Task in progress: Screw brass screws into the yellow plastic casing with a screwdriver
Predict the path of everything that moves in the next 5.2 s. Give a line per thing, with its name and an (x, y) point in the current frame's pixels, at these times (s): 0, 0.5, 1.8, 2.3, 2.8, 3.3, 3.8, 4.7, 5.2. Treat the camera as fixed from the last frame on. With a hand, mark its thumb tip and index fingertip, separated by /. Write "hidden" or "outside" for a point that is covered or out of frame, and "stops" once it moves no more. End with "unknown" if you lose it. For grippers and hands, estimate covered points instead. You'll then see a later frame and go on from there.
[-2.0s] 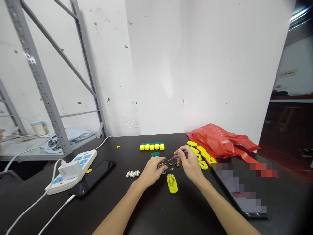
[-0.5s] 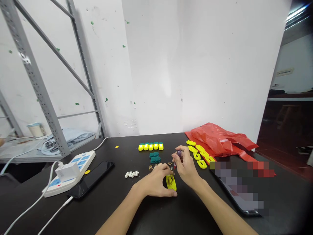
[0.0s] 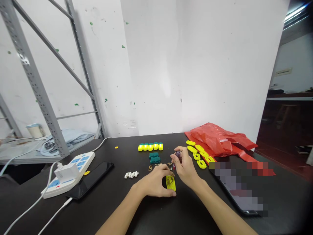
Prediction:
right hand: (173, 156)/(174, 151) (171, 158)/(173, 153) (172, 157)/(172, 154) (168, 158)/(175, 160) (172, 156)/(175, 155) (167, 160)/(171, 158) (170, 157)/(176, 157) (169, 158)/(175, 156) (167, 161)/(168, 155)

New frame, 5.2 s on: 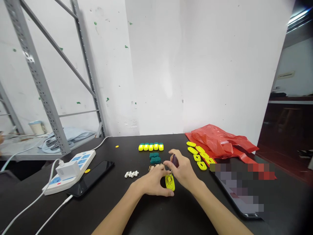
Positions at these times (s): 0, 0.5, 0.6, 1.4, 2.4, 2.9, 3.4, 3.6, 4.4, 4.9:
yellow plastic casing: (170, 182) (172, 183) (171, 184) (171, 188) stops
left hand: (175, 198)/(174, 176) (177, 197)/(175, 175) (177, 198)/(175, 174) (173, 180)/(175, 172) (169, 167)/(170, 170) (175, 200)/(176, 179) (177, 201)/(177, 180) (177, 201)/(177, 180) (177, 201)/(173, 183) (177, 201)/(173, 183)
right hand: (168, 161)/(169, 156) (174, 158)/(170, 149) (174, 158)/(170, 150) (172, 160)/(168, 151) (173, 161)/(168, 152) (170, 161)/(171, 153) (174, 160)/(174, 155) (171, 161)/(175, 158) (173, 159)/(173, 155) (168, 162)/(177, 161)

